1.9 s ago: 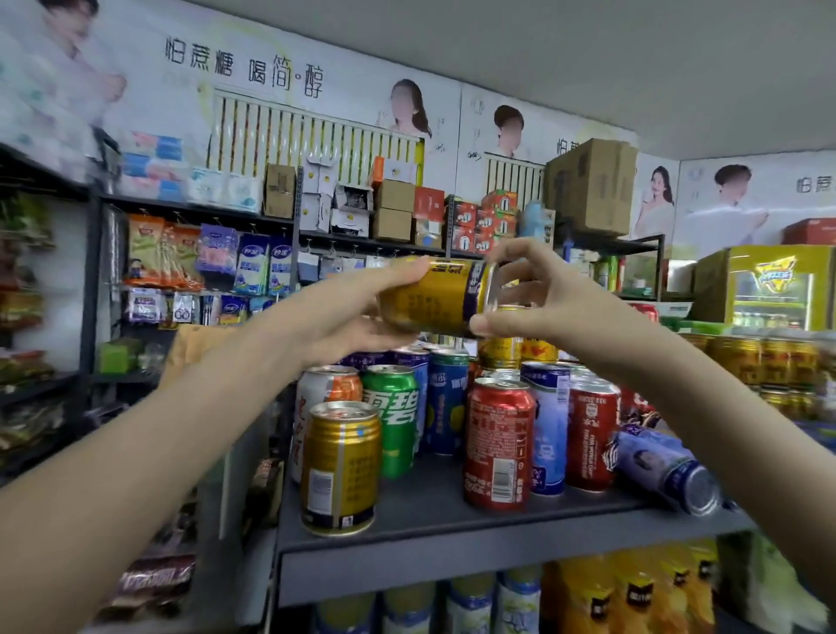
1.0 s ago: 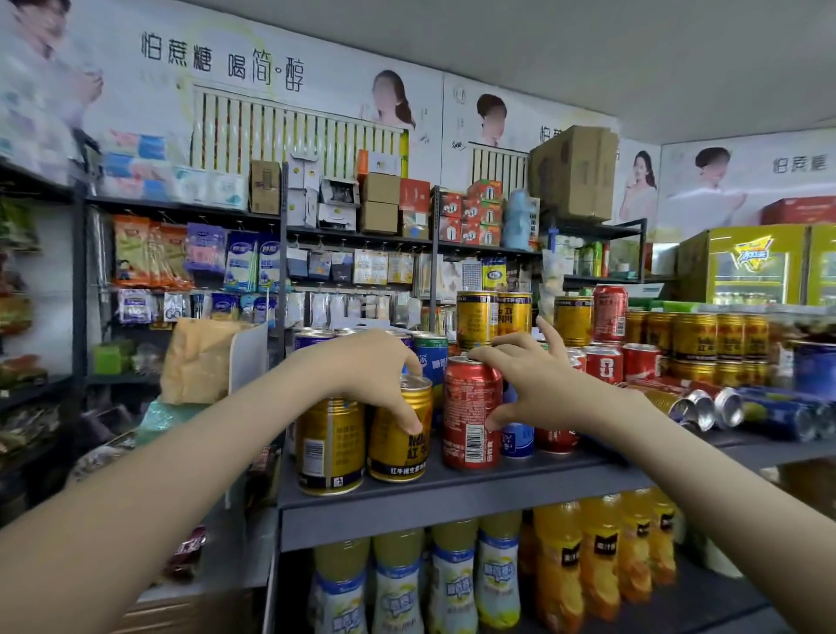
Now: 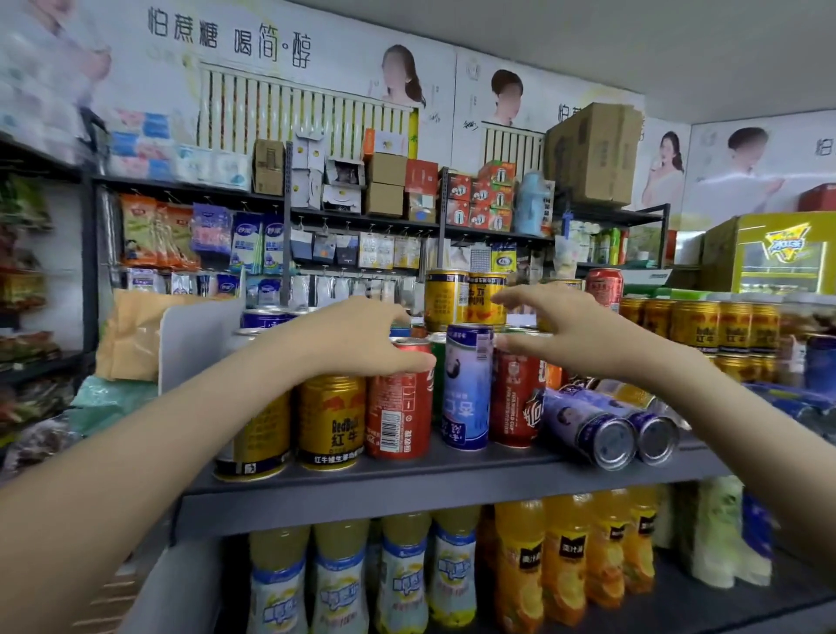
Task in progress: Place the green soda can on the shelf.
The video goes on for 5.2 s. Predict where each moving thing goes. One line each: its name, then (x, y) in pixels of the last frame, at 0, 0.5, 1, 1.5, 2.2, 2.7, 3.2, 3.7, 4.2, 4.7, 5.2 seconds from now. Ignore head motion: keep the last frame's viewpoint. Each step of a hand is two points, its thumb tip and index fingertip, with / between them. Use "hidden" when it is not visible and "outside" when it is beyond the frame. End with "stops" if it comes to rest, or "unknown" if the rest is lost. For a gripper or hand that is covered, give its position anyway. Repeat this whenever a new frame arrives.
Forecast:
red Coca-Cola can: (400, 401) (433, 394) (426, 387) (408, 376) (399, 373) (389, 366) (412, 352) stops
blue-purple almond drink can: (466, 387) (479, 385) (475, 386) (471, 385) (460, 383) (406, 390) (404, 393) (407, 390) (409, 392) (405, 392) (425, 296)
green Sprite can: (438, 379) (438, 379) (438, 379) (438, 379) (438, 379) (438, 379) (452, 378) (454, 376) (469, 329) (463, 371) (468, 379)
left hand: (441, 355)/(418, 314) (440, 358)/(416, 330) (430, 358)/(412, 332) (416, 353)/(403, 325) (402, 353)/(400, 326) (369, 304)/(394, 311) (420, 286)/(412, 311) (444, 333)/(436, 326) (456, 306)/(440, 316) (436, 346)/(422, 321) (406, 253)/(401, 263)
right hand: (488, 335)/(483, 292) (471, 325)/(460, 301) (458, 335)/(446, 311) (455, 310)/(449, 309) (449, 348)/(432, 321) (389, 349)/(396, 311) (447, 351)/(446, 330) (439, 366)/(450, 332) (455, 319)/(450, 281) (443, 352)/(439, 315) (442, 320)/(435, 299)

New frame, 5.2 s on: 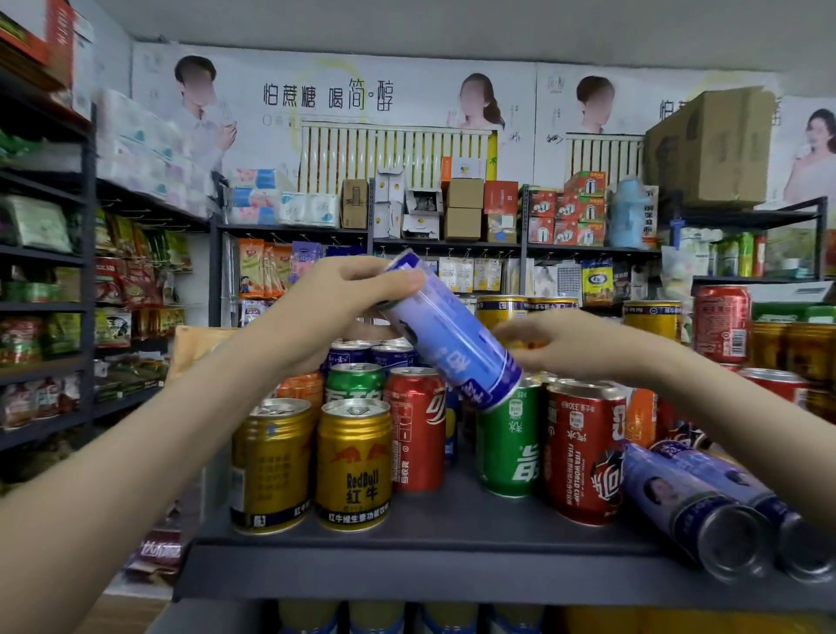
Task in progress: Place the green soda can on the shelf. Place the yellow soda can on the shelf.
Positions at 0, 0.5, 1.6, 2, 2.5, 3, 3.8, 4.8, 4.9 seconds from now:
blue-purple almond drink can: (451, 332) (467, 307) (423, 446) (424, 446) (420, 438) stops
green Sprite can: (509, 437) (509, 437) (507, 434) (508, 434) (523, 274) (511, 292) (482, 424) (476, 427) (476, 427)
gold Red Bull can: (550, 318) (550, 318) (550, 318) (550, 318) (550, 318) (550, 318) (550, 318) (590, 253) (592, 248)
left hand: (423, 283)/(426, 293) (429, 334)/(426, 318) (431, 404)/(439, 363) (434, 403)/(447, 351) (476, 316)/(463, 300) (486, 267)/(492, 267) (491, 403)/(481, 391) (549, 206)/(524, 218) (547, 200)/(518, 252)
right hand: (481, 358)/(480, 332) (513, 279)/(500, 285) (481, 409)/(509, 369) (482, 410)/(518, 390) (542, 251)/(538, 265) (527, 334)/(515, 321) (560, 278)/(575, 241) (550, 287)/(570, 228) (558, 283)/(568, 219)

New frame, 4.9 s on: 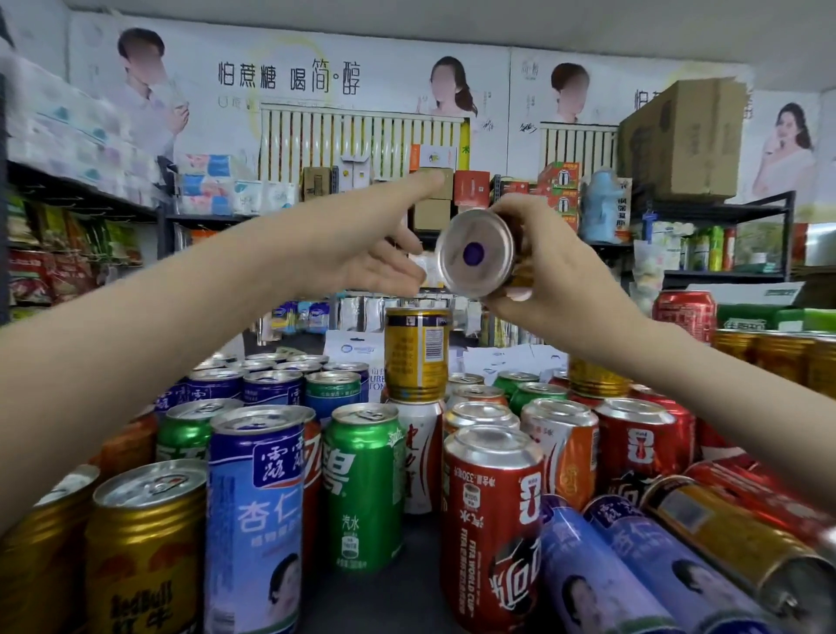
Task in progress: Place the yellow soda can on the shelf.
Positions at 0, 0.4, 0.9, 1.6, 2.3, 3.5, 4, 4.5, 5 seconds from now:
gold Red Bull can: (486, 254) (495, 247) (514, 286) (471, 350) (466, 352) (472, 353) stops
gold Red Bull can: (417, 353) (417, 353) (416, 353) (391, 314) (384, 236) (400, 337) (410, 353) stops
left hand: (449, 184)/(426, 252) (503, 255)/(506, 278) (450, 367)/(454, 285) (400, 309)/(394, 287) (372, 210)/(375, 219) (422, 336)/(418, 309) (432, 350)/(421, 311) (441, 352)/(424, 309) (430, 353)/(422, 309)
right hand: (476, 294)/(484, 210) (513, 269)/(509, 202) (500, 265)/(503, 267) (451, 340)/(471, 329) (436, 262)/(467, 200) (425, 337)/(434, 322) (458, 383)/(460, 373) (462, 387)/(463, 381) (466, 405)/(486, 414)

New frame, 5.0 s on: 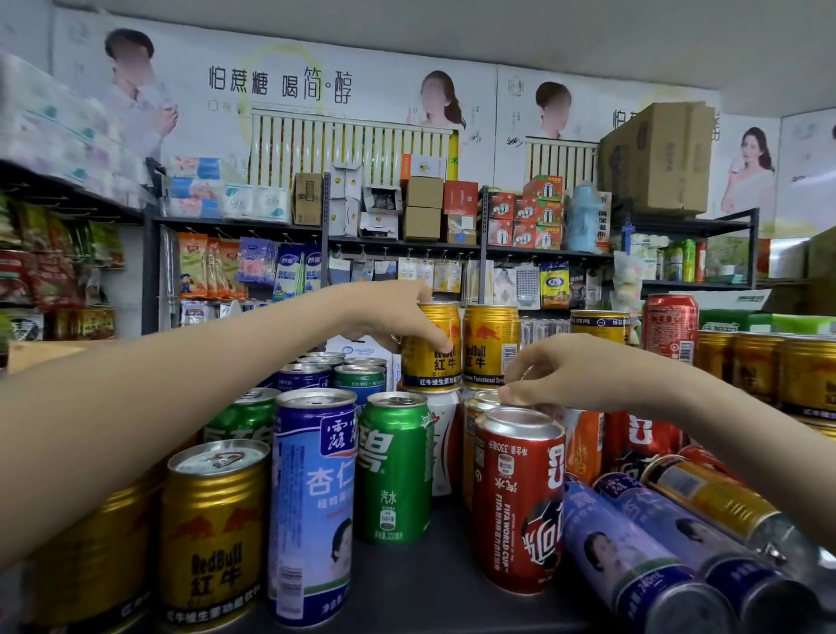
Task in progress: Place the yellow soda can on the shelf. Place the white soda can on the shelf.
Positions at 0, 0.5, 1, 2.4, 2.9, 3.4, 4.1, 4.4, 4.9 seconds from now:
red Coca-Cola can: (519, 499) (519, 499) (517, 498) (453, 410) (427, 470) (407, 515) (414, 508) stops
white and orange soda can: (474, 442) (474, 442) (474, 442) (474, 442) (498, 457) (494, 458) (526, 330) (475, 375) (476, 445)
blue-purple almond drink can: (636, 556) (636, 556) (636, 556) (636, 556) (636, 556) (636, 556) (636, 556) (584, 567) (578, 563)
left hand: (450, 346)/(437, 307) (453, 351)/(439, 297) (464, 344)/(461, 291) (456, 416)/(476, 334) unknown
right hand: (489, 390)/(505, 400) (480, 386)/(506, 401) (530, 492)/(457, 412) (534, 318)/(506, 336) (467, 415)/(498, 364) (467, 449)/(482, 383) (569, 306)/(536, 314) (514, 498)/(491, 450) (538, 512)/(522, 452)

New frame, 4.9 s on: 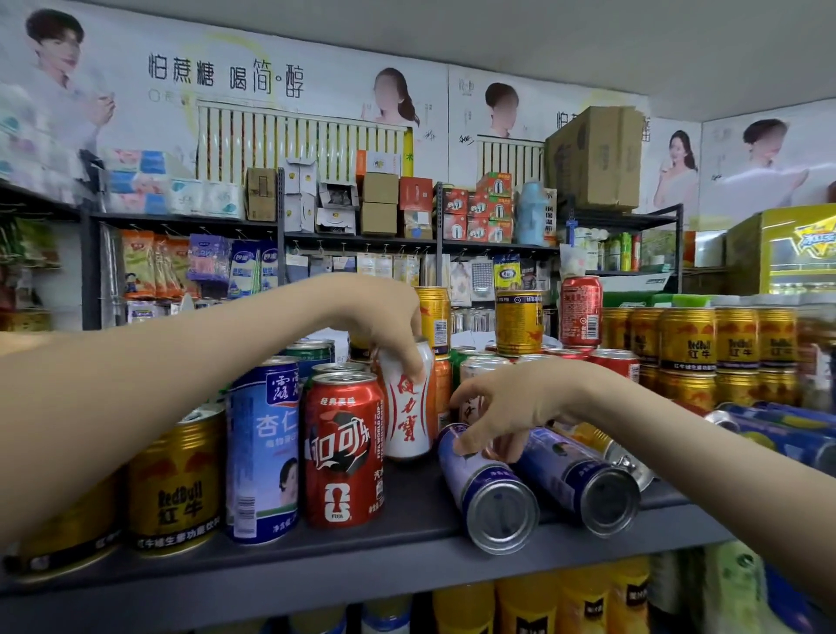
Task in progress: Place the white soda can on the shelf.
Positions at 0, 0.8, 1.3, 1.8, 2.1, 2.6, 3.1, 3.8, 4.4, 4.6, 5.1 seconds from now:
white and orange soda can: (406, 401) (406, 424) (403, 420) (388, 420) hidden hidden hidden hidden hidden hidden hidden
blue-purple almond drink can: (486, 486) (499, 417) (459, 429) (430, 431) (429, 444) (424, 439) stops
white and orange soda can: (482, 379) (482, 379) (482, 379) (482, 379) (509, 407) (509, 408) (539, 311) (515, 336) (473, 418) stops
left hand: (428, 374)/(412, 364) (425, 399)/(423, 356) (408, 360)/(433, 337) (495, 338)/(470, 350) (499, 400)/(476, 363) (467, 386)/(452, 353) (508, 358)/(459, 302) (526, 316)/(499, 295) (489, 396)/(454, 373) (482, 390)/(464, 344) (482, 356)/(467, 342)
right hand: (451, 446)/(446, 407) (470, 405)/(475, 383) (437, 417)/(456, 366) (464, 390)/(472, 349) (477, 372)/(501, 348) (457, 382)/(501, 377) (527, 285)/(522, 293) (540, 336)/(526, 336) (515, 414)/(528, 420) (495, 434)/(525, 430) (517, 453)/(510, 417)

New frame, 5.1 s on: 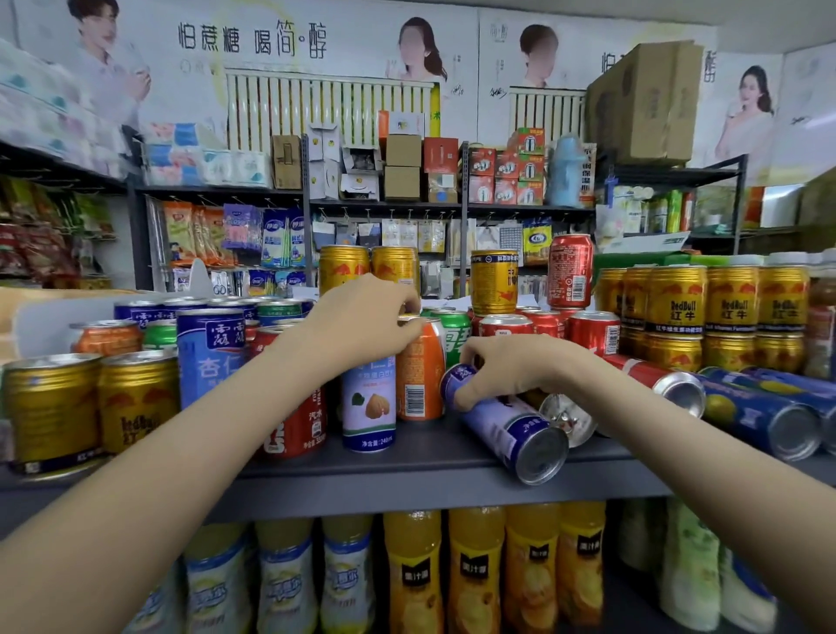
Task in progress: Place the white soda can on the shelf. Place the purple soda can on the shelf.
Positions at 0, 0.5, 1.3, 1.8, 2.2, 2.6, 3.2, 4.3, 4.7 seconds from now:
blue-purple almond drink can: (503, 422) (490, 368) (452, 376) stops
gold Red Bull can: (494, 281) (494, 281) (494, 281) (496, 281) (505, 255) (510, 220) (496, 265) (506, 276) (507, 280)
left hand: (426, 311)/(420, 299) (428, 312)/(420, 303) (440, 275)/(435, 279) (480, 262)/(469, 266) (496, 269)/(471, 222) (506, 213)/(483, 214) (515, 253)/(497, 245) (525, 260)/(488, 249) (495, 334)/(481, 296)
right hand: (453, 403)/(460, 371) (467, 348)/(497, 303) (508, 280)/(521, 244) (482, 265)/(520, 229) (490, 248)/(503, 245) (519, 212)/(501, 221) (491, 284)/(493, 261) (499, 290)/(519, 270) (474, 335)/(521, 335)

